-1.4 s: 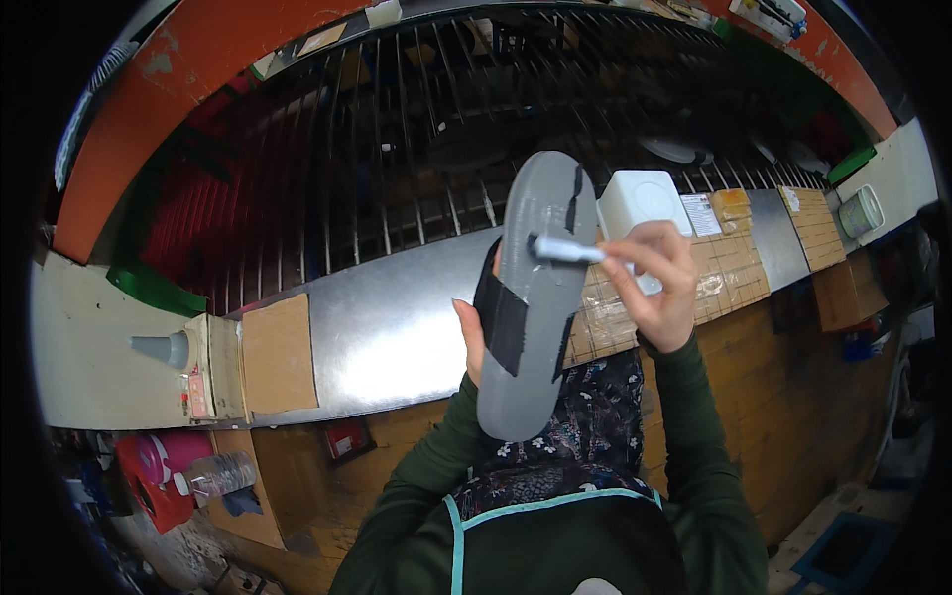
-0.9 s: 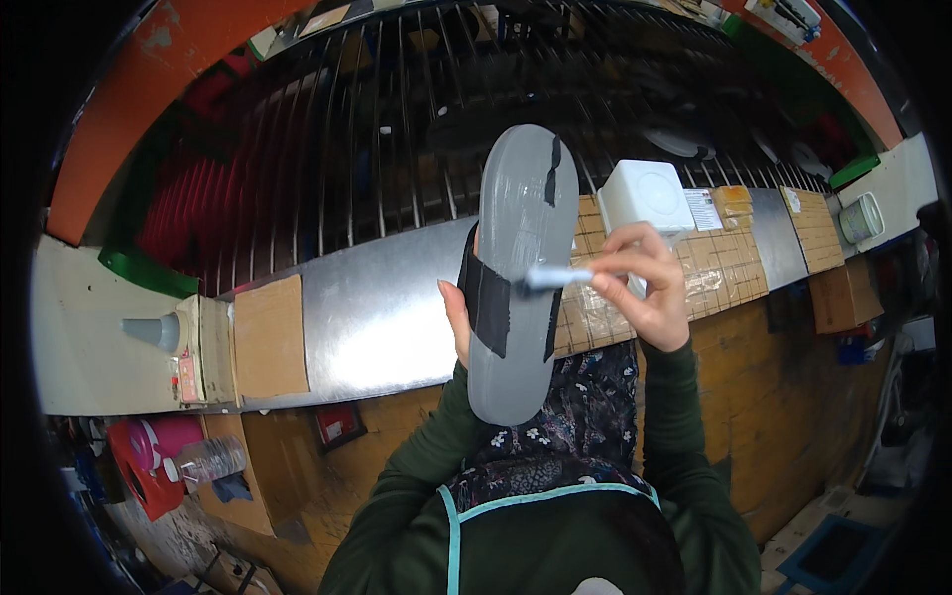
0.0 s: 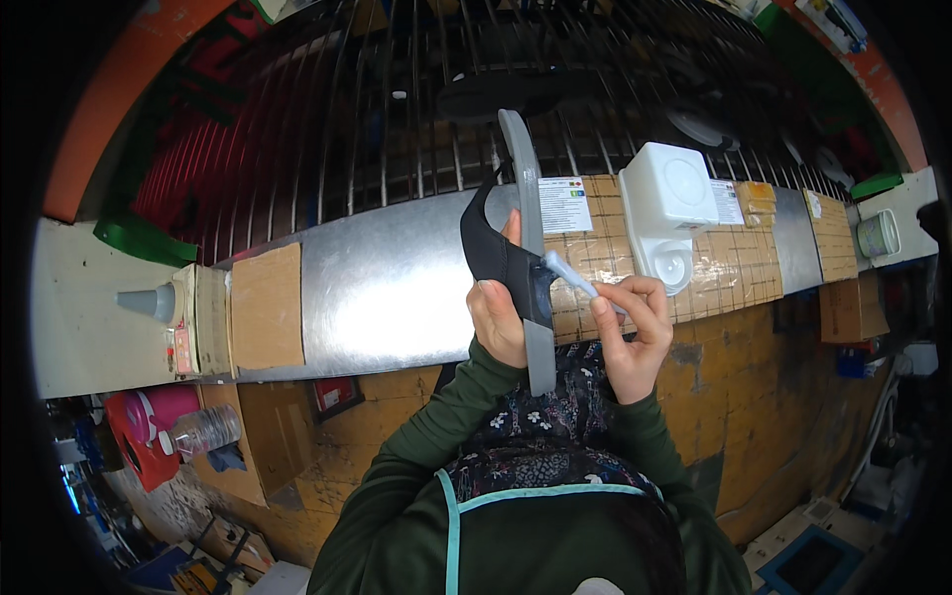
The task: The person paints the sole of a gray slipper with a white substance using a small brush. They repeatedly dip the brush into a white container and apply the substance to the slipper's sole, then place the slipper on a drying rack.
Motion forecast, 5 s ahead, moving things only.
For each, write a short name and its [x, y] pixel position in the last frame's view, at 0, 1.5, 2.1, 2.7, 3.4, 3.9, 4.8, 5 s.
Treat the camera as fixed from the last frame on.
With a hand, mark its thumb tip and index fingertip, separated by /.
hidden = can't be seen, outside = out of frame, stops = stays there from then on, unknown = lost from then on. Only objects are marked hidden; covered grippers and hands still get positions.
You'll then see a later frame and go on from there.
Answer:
gray slipper with black strap: [524, 256] [526, 241] [522, 237] [537, 262] [499, 244] [510, 246] [516, 255] [516, 253]
small white brush: [579, 283] [584, 289] [580, 306] [595, 245] [603, 328] [594, 303] [595, 312] [595, 314]
left hand: [483, 278]/[503, 213] [483, 256]/[508, 193] [473, 254]/[503, 185] [488, 280]/[509, 209] [544, 338]/[469, 197] [549, 368]/[488, 200] [541, 381]/[497, 208] [541, 378]/[497, 206]
right hand: [595, 300]/[598, 284] [605, 302]/[613, 283] [602, 315]/[607, 294] [609, 281]/[607, 266] [623, 339]/[622, 325] [620, 320]/[623, 304] stops

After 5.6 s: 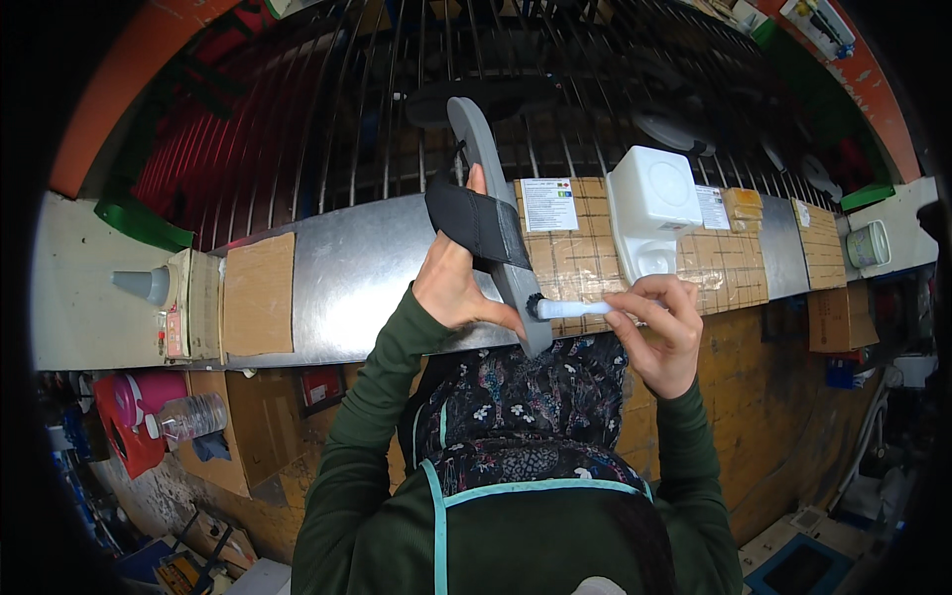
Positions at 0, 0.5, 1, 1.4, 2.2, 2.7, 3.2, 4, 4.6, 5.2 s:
gray slipper with black strap: [497, 228] [493, 219] [499, 209] [509, 207] [539, 229] [571, 272] [578, 282] [589, 290] [591, 301] [594, 316]
small white brush: [580, 308] [584, 306] [591, 286] [595, 270] [612, 244] [611, 250] [622, 225] [632, 215] [626, 241] [616, 243]
left hand: [520, 344]/[470, 169] [520, 315]/[460, 154] [526, 277]/[460, 142] [535, 243]/[480, 149] [514, 212]/[567, 206] [521, 232]/[588, 247] [532, 234]/[597, 265] [543, 230]/[603, 275] [539, 234]/[606, 277] [536, 230]/[621, 287]
right hand: [609, 316]/[612, 297] [612, 315]/[616, 294] [619, 296]/[624, 278] [622, 279]/[630, 260] [636, 255]/[646, 233] [641, 255]/[647, 234] [654, 236]/[659, 213] [665, 227]/[668, 207] [658, 249]/[661, 227] [649, 247]/[649, 228]

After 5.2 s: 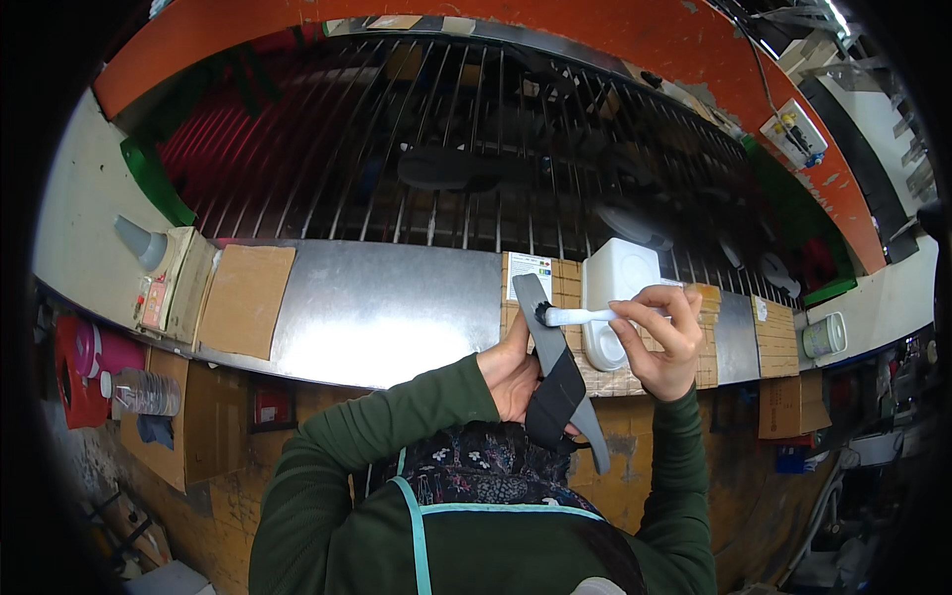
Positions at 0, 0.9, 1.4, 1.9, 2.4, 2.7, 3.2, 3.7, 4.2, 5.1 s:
gray slipper with black strap: [558, 378] [556, 380] [556, 380] [550, 376] [554, 382] [551, 381] [544, 382] [506, 377] [490, 330] [458, 310]
small white brush: [588, 315] [581, 329] [581, 341] [582, 351] [586, 315] [580, 327] [565, 298] [543, 333] [640, 393] [629, 362]
left hand: [521, 296]/[584, 357] [515, 296]/[581, 369] [512, 295]/[578, 360] [505, 289]/[574, 351] [518, 298]/[574, 369] [519, 295]/[571, 360] [525, 329]/[565, 354] [479, 314]/[521, 306] [390, 272]/[450, 268] [426, 316]/[435, 281]
right hand: [614, 321]/[617, 305] [606, 334]/[610, 318] [607, 343]/[611, 329] [606, 352]/[611, 339] [613, 321]/[617, 307] [608, 330]/[611, 315] [593, 311]/[597, 295] [583, 338]/[584, 326] [594, 405]/[599, 369] [644, 381]/[646, 374]

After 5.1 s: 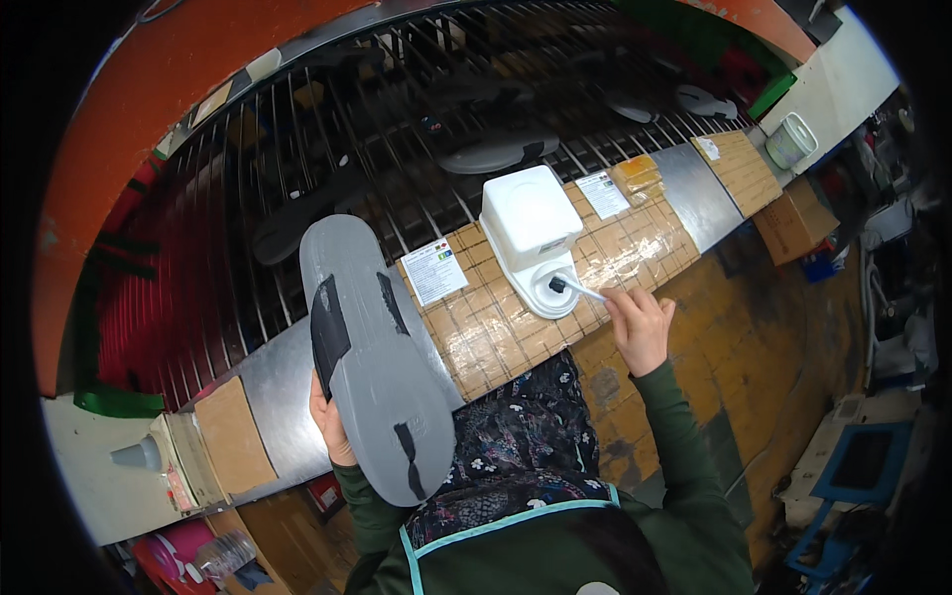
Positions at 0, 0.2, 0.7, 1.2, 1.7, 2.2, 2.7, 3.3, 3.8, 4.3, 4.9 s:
gray slipper with black strap: [372, 358] [369, 371] [383, 351] [406, 338] [441, 319] [440, 330] [440, 333] [441, 338] [438, 333] [434, 329] [425, 322]
small white brush: [585, 292] [580, 292] [581, 287] [592, 303] [505, 321] [482, 287] [489, 260] [491, 282] [489, 293] [487, 308] [485, 322]
left hand: [343, 388]/[340, 343] [338, 409]/[321, 355] [346, 382]/[341, 335] [380, 362]/[372, 333] [430, 348]/[417, 326] [442, 371]/[422, 362] [440, 379]/[421, 366] [441, 383]/[423, 367] [438, 377]/[418, 366] [432, 374]/[413, 362] [424, 369]/[406, 353]
right hand: [611, 302]/[609, 295] [608, 299]/[603, 291] [600, 292]/[604, 291] [603, 302]/[594, 312] [521, 336]/[520, 317] [508, 301]/[506, 282] [519, 275]/[520, 254] [522, 285]/[518, 265] [526, 293]/[518, 273] [520, 304]/[513, 287] [514, 316]/[510, 299]

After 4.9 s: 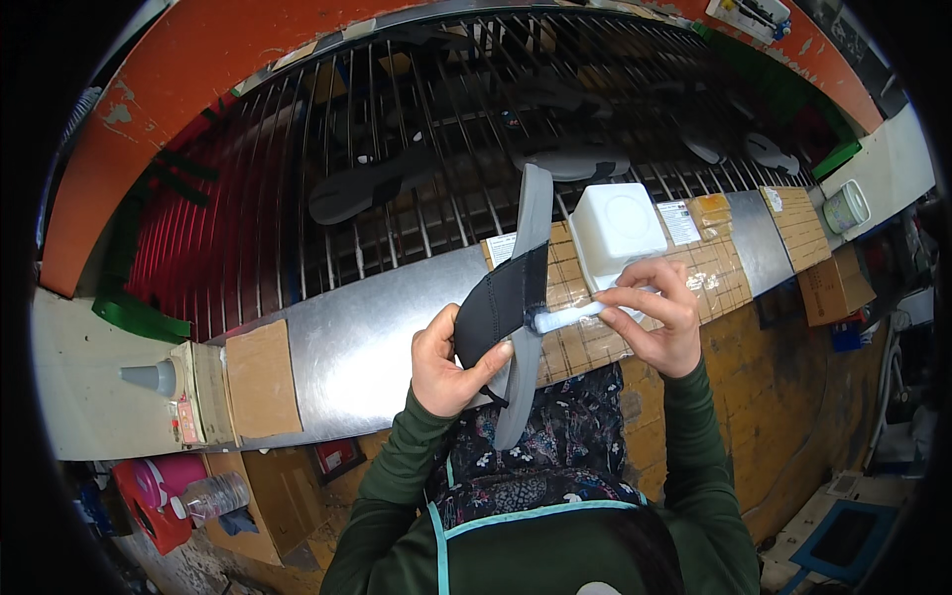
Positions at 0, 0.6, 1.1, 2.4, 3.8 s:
gray slipper with black strap: [518, 302] [511, 296] [508, 285] [503, 290] [476, 266]
small white brush: [574, 314] [571, 318] [569, 323] [561, 294] [559, 292]
left hand: [508, 347]/[490, 329] [501, 331]/[483, 313] [498, 315]/[480, 298] [487, 331]/[463, 257] [503, 329]/[457, 290]
right hand: [601, 314]/[603, 297] [596, 319]/[598, 300] [594, 324]/[596, 304] [577, 311]/[571, 295] [582, 305]/[583, 286]

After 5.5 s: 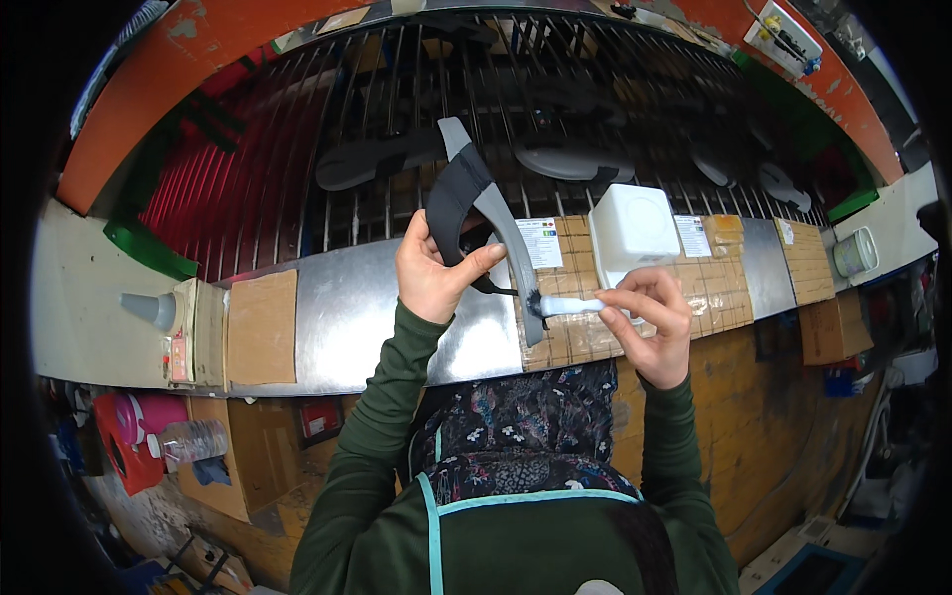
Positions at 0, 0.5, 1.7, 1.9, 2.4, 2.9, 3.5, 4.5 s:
gray slipper with black strap: [489, 219] [494, 215] [500, 240] [488, 246] [467, 244] [445, 250] [439, 244] [437, 271]
small white brush: [577, 305] [581, 287] [574, 252] [505, 297] [522, 253] [518, 277] [482, 314] [521, 259]
left hand: [498, 248]/[469, 208] [494, 224]/[470, 205] [473, 223]/[489, 207] [455, 252]/[461, 213] [433, 249]/[452, 224] [419, 268]/[440, 246] [417, 249]/[441, 226] [410, 284]/[438, 258]
right hand: [600, 312]/[602, 293] [604, 297]/[606, 275] [588, 267]/[586, 247] [543, 300]/[542, 280] [540, 286]/[541, 261] [542, 299]/[541, 275] [510, 326]/[504, 303] [544, 271]/[546, 249]

